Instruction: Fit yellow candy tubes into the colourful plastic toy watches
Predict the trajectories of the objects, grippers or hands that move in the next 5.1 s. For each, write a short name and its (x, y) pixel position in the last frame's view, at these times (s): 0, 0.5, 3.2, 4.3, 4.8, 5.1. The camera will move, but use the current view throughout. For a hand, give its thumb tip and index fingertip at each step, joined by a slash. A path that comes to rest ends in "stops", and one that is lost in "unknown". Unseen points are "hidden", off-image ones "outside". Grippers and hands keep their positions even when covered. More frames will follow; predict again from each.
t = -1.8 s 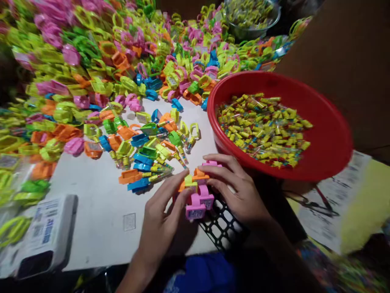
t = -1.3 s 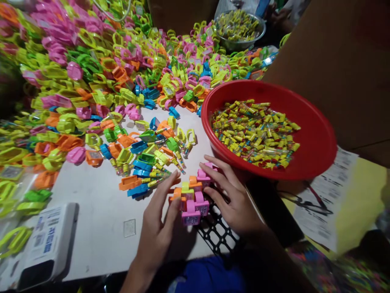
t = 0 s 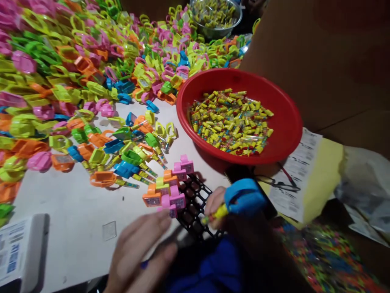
black plastic grid rack: (195, 205) (195, 205) (195, 205) (195, 205) (195, 205) (200, 221)
blue toy watch with candy tube: hidden (198, 192) (190, 195) stops
orange toy watch with candy tube: (102, 179) (102, 179) hidden (198, 189) (196, 188) (200, 188)
left hand: (166, 247)/(175, 233) (187, 199)/(181, 178) (198, 191)/(196, 158) (204, 192)/(194, 159) (202, 198)/(198, 162) (141, 191)/(145, 165)

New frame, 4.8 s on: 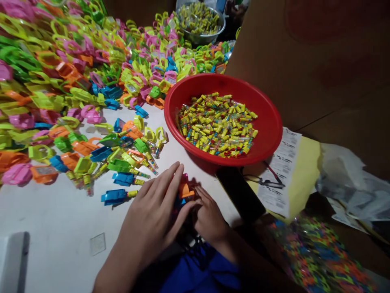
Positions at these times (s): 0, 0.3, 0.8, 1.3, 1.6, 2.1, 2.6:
black plastic grid rack: (190, 233) (189, 226) (191, 231) (207, 214) stops
blue toy watch with candy tube: (115, 196) (115, 196) (100, 186) (229, 214) (225, 185) (204, 187) (194, 189)
left hand: (190, 203)/(185, 168) (128, 200)/(132, 174) (102, 215)/(109, 199) (189, 259)/(213, 245) (181, 206)/(191, 179) (193, 201)/(191, 168) (193, 202)/(190, 168)
right hand: (189, 205)/(178, 190) (199, 199)/(184, 189) (213, 202)/(200, 203) (213, 209)/(208, 207) (206, 190)/(211, 175) (203, 193)/(191, 187) (199, 197)/(188, 191)

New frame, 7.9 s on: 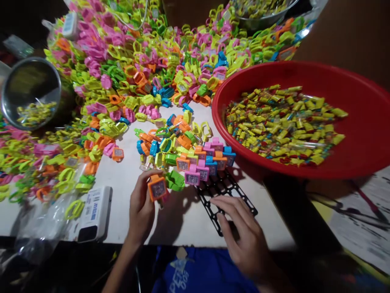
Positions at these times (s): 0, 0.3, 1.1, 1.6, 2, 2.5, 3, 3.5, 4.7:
black plastic grid rack: (224, 199) (233, 198) (233, 198) (232, 188) (237, 193) (245, 199) (244, 196) (228, 211) (232, 203)
orange toy watch with candy tube: (157, 188) (161, 221) (179, 222) (201, 222) (202, 223) (200, 249) (277, 216) (233, 196) (219, 190)
green toy watch with candy tube: (175, 181) (186, 211) (248, 205) (225, 203) (223, 202) (208, 198) stops
left hand: (158, 183)/(160, 174) (161, 215)/(164, 202) (176, 215)/(184, 209) (194, 216)/(208, 205) (194, 213)/(207, 199) (191, 236)/(206, 220) (207, 214)/(206, 202) (200, 203)/(204, 198) (201, 204)/(204, 198)
right hand: (220, 214)/(208, 199) (180, 224)/(176, 201) (221, 202)/(225, 202) (225, 205)/(218, 207) (224, 203)/(214, 206) (239, 231)/(228, 218) (249, 217)/(244, 207) (223, 199)/(217, 194) (221, 205)/(205, 194)

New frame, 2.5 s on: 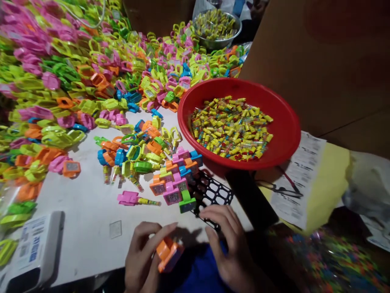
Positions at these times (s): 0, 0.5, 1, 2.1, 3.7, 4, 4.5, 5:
black plastic grid rack: (208, 195) (208, 192) (196, 209) (200, 201) (200, 207) (197, 207) (195, 206) (195, 209)
orange toy watch with candy tube: (169, 253) (234, 204) (202, 194) (190, 191) (185, 190) stops
pink toy watch with candy tube: (128, 198) (128, 198) (128, 198) (128, 198) (205, 183) (202, 183) (197, 186) (194, 183)
left hand: (162, 243)/(175, 222) (179, 216)/(178, 205) (173, 207)/(176, 201) (174, 208)/(177, 201) (182, 205)/(180, 207) (179, 205)/(180, 215) (178, 207)/(179, 208) (180, 205)/(183, 207)
right hand: (207, 225)/(196, 216) (215, 210)/(210, 202) (194, 198)/(188, 195) (193, 205)/(178, 197) (200, 186)/(194, 186) (202, 188)/(193, 190) (202, 193)/(190, 193) (198, 188)/(189, 188)

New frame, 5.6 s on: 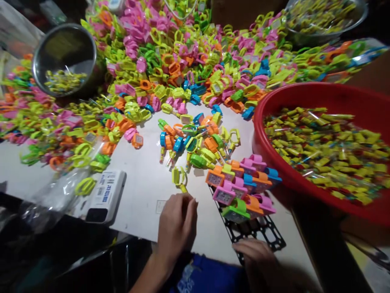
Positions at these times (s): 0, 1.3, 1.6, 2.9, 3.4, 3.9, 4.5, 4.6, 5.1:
black plastic grid rack: (251, 226) (234, 240) (236, 245) hidden (257, 239) stops
yellow toy watch with candy tube: (179, 177) (274, 207) (269, 211) (273, 208) stops
yellow toy watch with candy tube: hidden hidden hidden (192, 149) (272, 284) (299, 216) (263, 216) (263, 215) (272, 212)
left hand: (193, 201)/(194, 205) (214, 219)/(213, 213) (214, 222)/(217, 218) (196, 172)/(200, 171) unknown
right hand: (244, 251)/(230, 242) (258, 215)/(246, 202) (255, 225)/(245, 213) unknown

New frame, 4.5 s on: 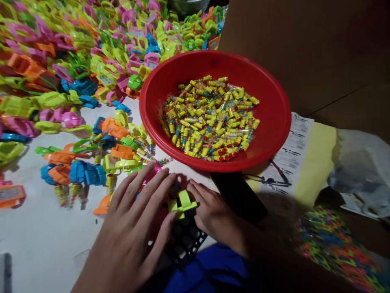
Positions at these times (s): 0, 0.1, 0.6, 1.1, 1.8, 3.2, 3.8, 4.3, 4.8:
black plastic grid rack: (182, 236) (182, 236) (182, 236) (182, 236) (170, 249) (152, 264) (165, 252) (165, 232) (160, 218)
yellow toy watch with candy tube: (184, 203) (181, 205) (184, 200) (168, 212) stops
yellow toy watch with candy tube: hidden hidden hidden (103, 168) (103, 168) (103, 168) (103, 168) (107, 171) (144, 217)
left hand: (169, 213)/(177, 175) (169, 214)/(177, 174) (161, 213)/(169, 177) (92, 245)/(89, 212) (129, 236)/(129, 204) (119, 213)/(120, 183) (101, 206)/(110, 188) (106, 199)/(103, 191) (113, 258)/(132, 243)
right hand: (196, 207)/(177, 184) (196, 207)/(178, 181) (193, 204)/(177, 187) (192, 204)/(181, 176) (186, 210)/(154, 182) (139, 190)/(129, 172) (202, 210)/(191, 191) (166, 244)/(153, 230) (146, 259)/(139, 240)

